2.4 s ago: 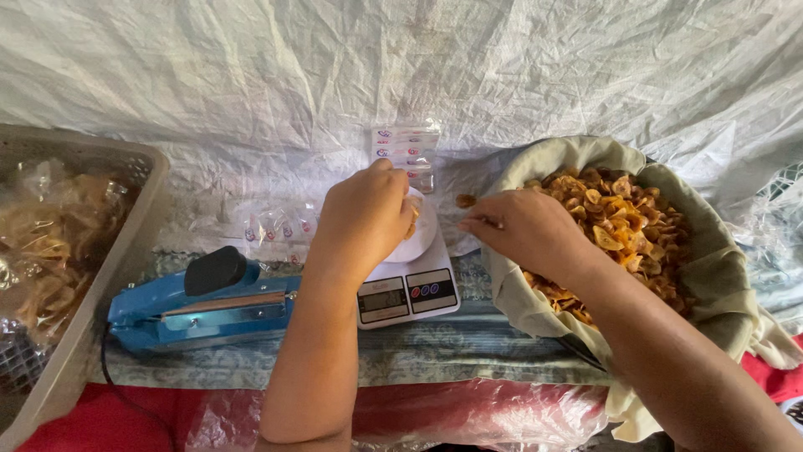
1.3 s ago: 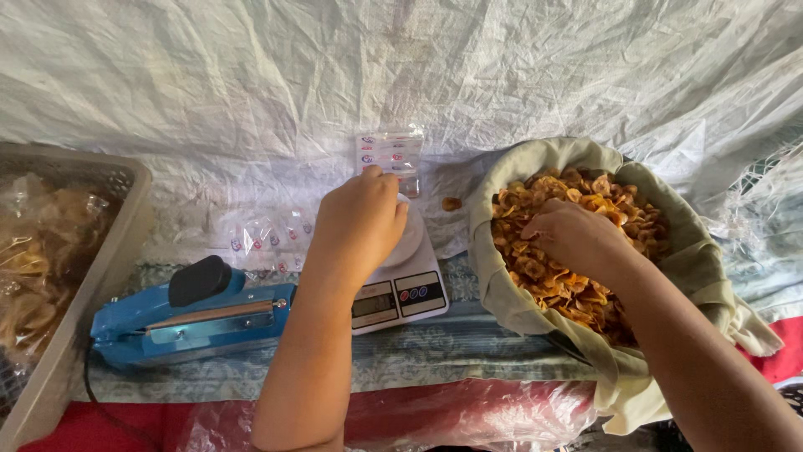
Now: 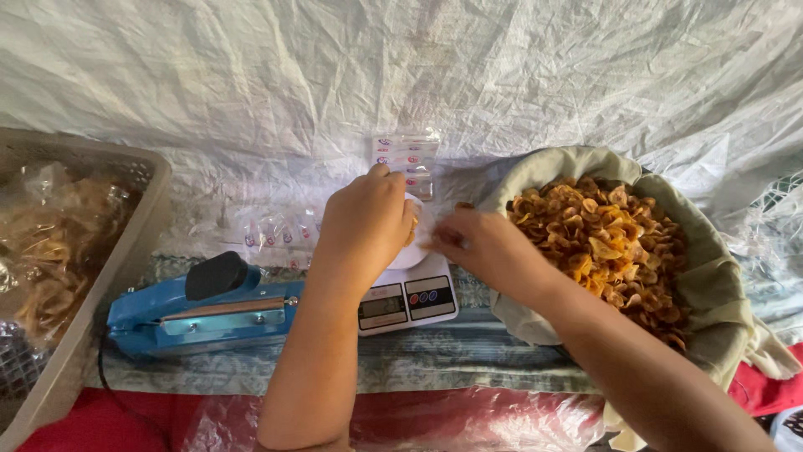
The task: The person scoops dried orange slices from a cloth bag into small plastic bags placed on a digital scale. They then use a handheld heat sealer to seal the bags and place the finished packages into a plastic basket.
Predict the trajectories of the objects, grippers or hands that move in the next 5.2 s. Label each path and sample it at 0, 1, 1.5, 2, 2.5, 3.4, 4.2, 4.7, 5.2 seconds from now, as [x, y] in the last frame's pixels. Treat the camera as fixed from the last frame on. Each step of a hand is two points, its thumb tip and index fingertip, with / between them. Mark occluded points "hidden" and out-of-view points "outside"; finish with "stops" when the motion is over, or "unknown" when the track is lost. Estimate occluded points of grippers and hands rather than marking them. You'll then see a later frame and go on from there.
small clear plastic bag of dried slices: [414, 226] [419, 230] [425, 232] [454, 215] [451, 182] [435, 170] [470, 154] [452, 159] [418, 167]
left hand: [409, 205]/[396, 200] [404, 219]/[405, 214] [395, 212]/[397, 215] [417, 218]/[411, 212] [434, 190]/[410, 175] [439, 155]/[433, 150] [433, 174]/[429, 155] [414, 166]/[407, 141] [390, 138]/[385, 139]
right hand: [430, 249]/[449, 244] [434, 262]/[429, 242] [450, 221]/[449, 222] [494, 200]/[488, 206] [484, 165]/[479, 151] [473, 145]/[461, 144] [527, 138]/[510, 126] [509, 144]/[492, 133] [479, 140]/[461, 134]

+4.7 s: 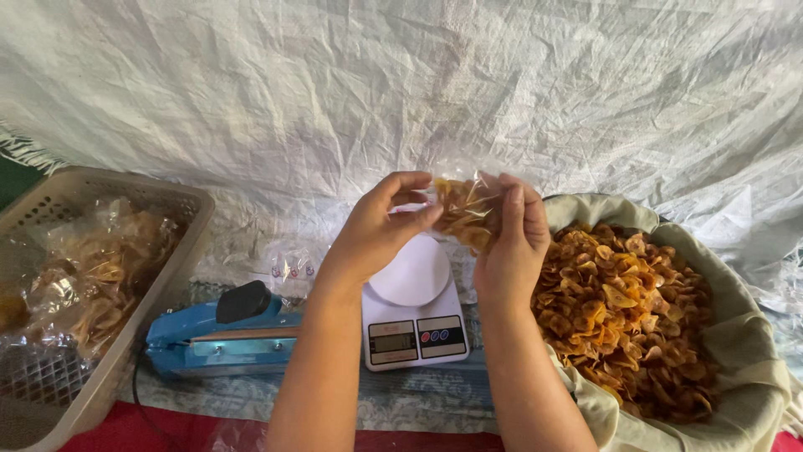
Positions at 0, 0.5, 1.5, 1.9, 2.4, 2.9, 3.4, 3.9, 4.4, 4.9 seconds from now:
small clear plastic bag of dried slices: [467, 207] [436, 213] [431, 213] [434, 211] [439, 221] [422, 217] [405, 242] [253, 342] [231, 357] [226, 358]
left hand: [433, 213]/[428, 190] [412, 189]/[407, 189] [412, 174]/[419, 176] [411, 175]/[413, 175] [429, 178]/[429, 184] [401, 165]/[404, 169] [360, 256]/[323, 224] [239, 392]/[224, 372] [232, 376]/[217, 354] [232, 379]/[206, 365]
right hand: [520, 196]/[504, 186] [493, 192]/[476, 186] [480, 191]/[466, 187] [481, 188]/[461, 180] [474, 194]/[459, 191] [482, 187]/[446, 185] [418, 199]/[399, 205] [266, 357]/[240, 346] [260, 381]/[224, 375] [267, 393]/[231, 370]

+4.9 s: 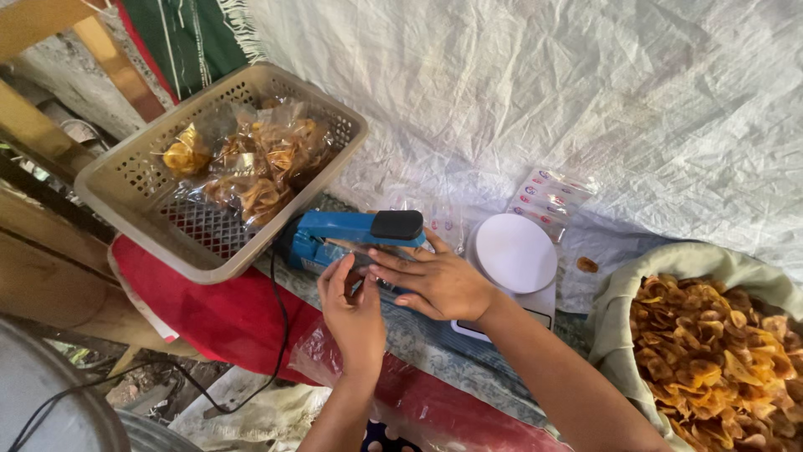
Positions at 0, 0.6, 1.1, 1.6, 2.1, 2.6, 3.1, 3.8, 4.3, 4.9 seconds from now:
small clear plastic bag of dried slices: [374, 257] [372, 256] [366, 259] [369, 253] [373, 256] [376, 227] [385, 226] [387, 224] [386, 225] [372, 218]
left hand: [371, 277]/[354, 256] [379, 284]/[342, 255] [383, 284]/[341, 253] [388, 285]/[343, 255] [389, 287]/[342, 255] [389, 286]/[340, 254] [379, 284]/[340, 260] [376, 271]/[360, 258] stops
right hand: [398, 302]/[376, 269] [364, 280]/[349, 242] [384, 267]/[365, 239] [396, 278]/[376, 246] [423, 269]/[403, 242] [408, 269]/[398, 234] [415, 276]/[405, 248] [421, 273]/[409, 247] [421, 272]/[409, 245] [400, 252]/[387, 227]

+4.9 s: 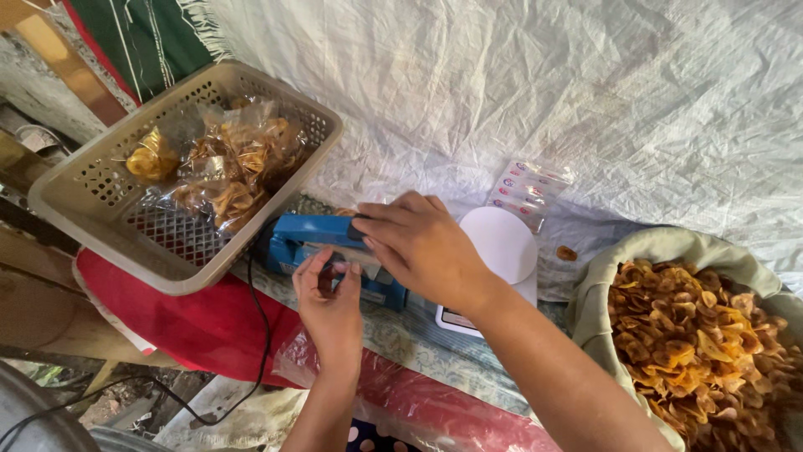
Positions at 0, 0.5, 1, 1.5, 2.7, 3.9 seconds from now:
small clear plastic bag of dried slices: [346, 216] [349, 219] [357, 224] stops
left hand: [356, 268]/[334, 250] [355, 271]/[330, 253] [359, 272]/[315, 248] [362, 275]/[312, 246] [349, 268]/[358, 276] [356, 266]/[365, 275]
right hand: [374, 249]/[360, 224] [377, 259]/[360, 232] [381, 271]/[369, 243] [384, 273]/[372, 244] [390, 270]/[381, 250] [394, 266]/[384, 244]

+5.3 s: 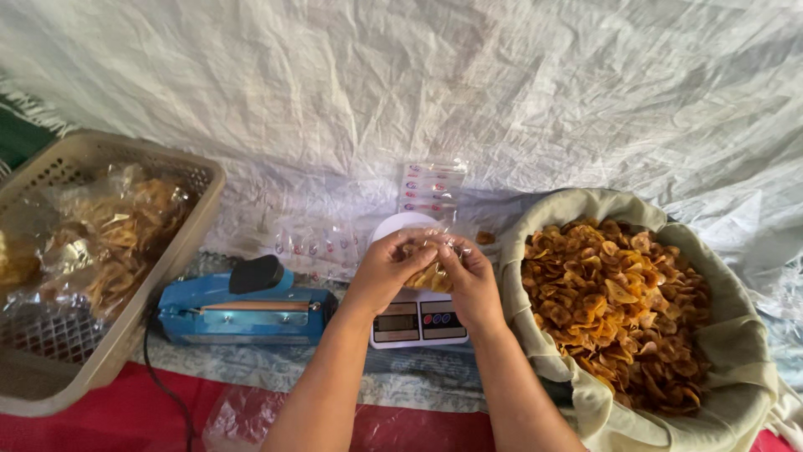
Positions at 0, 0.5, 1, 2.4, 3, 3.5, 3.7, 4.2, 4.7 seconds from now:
small clear plastic bag of dried slices: [429, 267] [422, 266] [392, 253] [214, 329] [224, 332] [224, 329] [218, 323] [219, 291] [227, 289]
blue heat sealer: [247, 308] [247, 308] [247, 308] [247, 308] [247, 308] [247, 308] [247, 308] [230, 322] [224, 322]
left hand: [429, 252]/[435, 237] [409, 238]/[427, 240] [333, 318]/[333, 293] [225, 353]/[204, 339] [241, 339]/[207, 327] [243, 344]/[211, 332] [242, 344]/[209, 333] [250, 343]/[205, 333] [249, 344]/[200, 335]
right hand: [444, 251]/[435, 241] [446, 254]/[437, 244] [391, 240]/[389, 234] [247, 367]/[215, 329] [242, 318]/[229, 295] [237, 339]/[215, 320] [247, 317]/[223, 281] [229, 337]/[207, 316] [247, 340]/[220, 321]

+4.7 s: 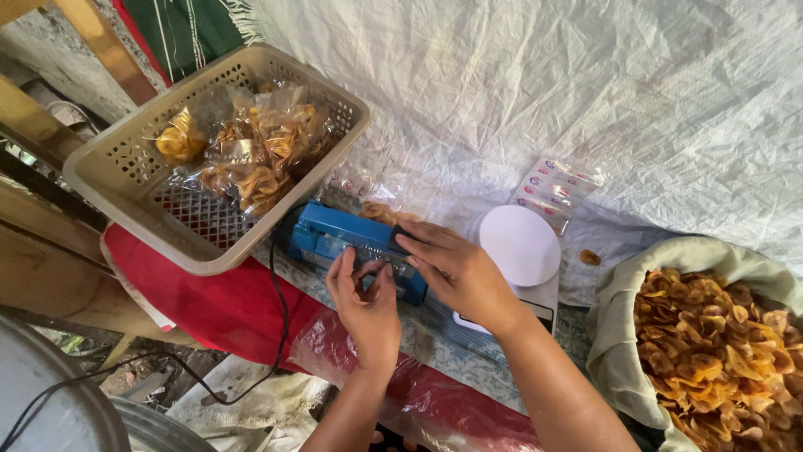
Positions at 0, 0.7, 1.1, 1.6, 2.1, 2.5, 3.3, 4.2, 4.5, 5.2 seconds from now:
small clear plastic bag of dried slices: [386, 215] [386, 218] [378, 246] [375, 241] [372, 206] [382, 214] [383, 218] [389, 216] stops
left hand: [389, 271]/[353, 247] [389, 271]/[354, 246] [388, 272]/[354, 247] [388, 269]/[355, 244] [388, 271]/[349, 244] [390, 271]/[351, 245] [390, 273]/[347, 247] [347, 262]/[348, 263] [361, 255]/[366, 269] [371, 256]/[380, 267]
right hand: [411, 265]/[397, 238] [411, 265]/[399, 239] [427, 216]/[412, 185] [371, 243]/[368, 207] [446, 239]/[408, 184] [414, 266]/[400, 234] [414, 266]/[403, 238] [418, 264]/[409, 241] stops

